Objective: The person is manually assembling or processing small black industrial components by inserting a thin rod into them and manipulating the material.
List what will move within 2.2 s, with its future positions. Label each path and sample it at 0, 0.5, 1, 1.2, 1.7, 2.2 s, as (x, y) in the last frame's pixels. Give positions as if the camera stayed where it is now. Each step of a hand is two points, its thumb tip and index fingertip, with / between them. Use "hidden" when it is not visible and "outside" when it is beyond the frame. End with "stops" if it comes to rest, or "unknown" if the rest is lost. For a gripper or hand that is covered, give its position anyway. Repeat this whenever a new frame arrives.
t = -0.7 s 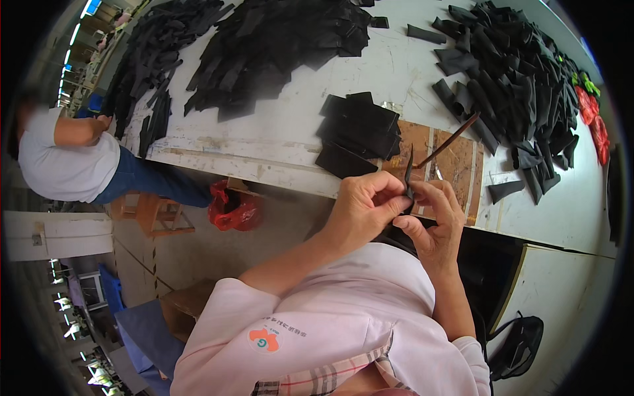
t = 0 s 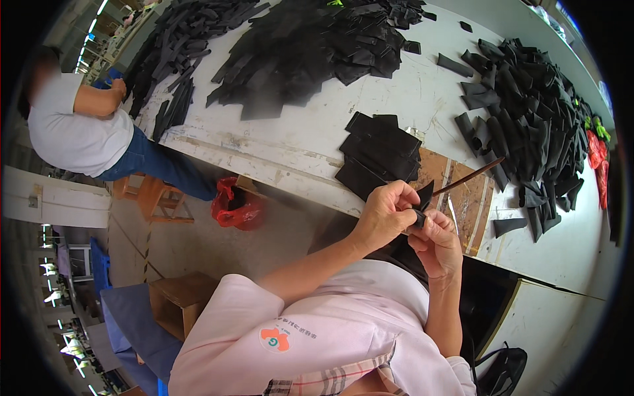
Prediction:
small black fabric sleeve: (421, 207) (448, 230) (488, 181) (487, 167) (471, 171) (463, 162)
left hand: (414, 218)/(420, 206) (438, 240)/(450, 214) (480, 165)/(482, 153) (484, 146)/(506, 131) (472, 168)/(472, 147) (473, 167)/(474, 157)
right hand: (430, 217)/(430, 221) (462, 225)/(455, 227) (507, 168)/(496, 183) (511, 142)/(496, 162) (478, 166)/(465, 177) (455, 187)/(462, 189)

